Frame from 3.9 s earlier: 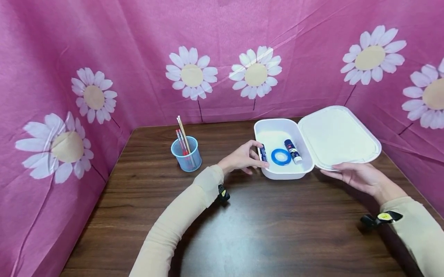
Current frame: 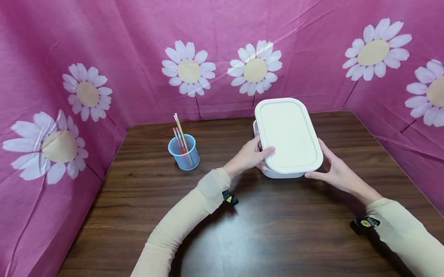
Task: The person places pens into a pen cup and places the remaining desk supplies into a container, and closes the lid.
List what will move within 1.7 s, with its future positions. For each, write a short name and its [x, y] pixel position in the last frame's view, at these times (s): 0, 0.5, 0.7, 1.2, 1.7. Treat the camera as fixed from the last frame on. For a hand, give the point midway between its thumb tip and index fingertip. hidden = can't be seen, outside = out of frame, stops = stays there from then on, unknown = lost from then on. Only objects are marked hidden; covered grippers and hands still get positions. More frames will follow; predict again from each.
white plastic container lid: [288, 135] [284, 140] [284, 143] stops
left hand: [278, 143] [267, 141] [266, 143] stops

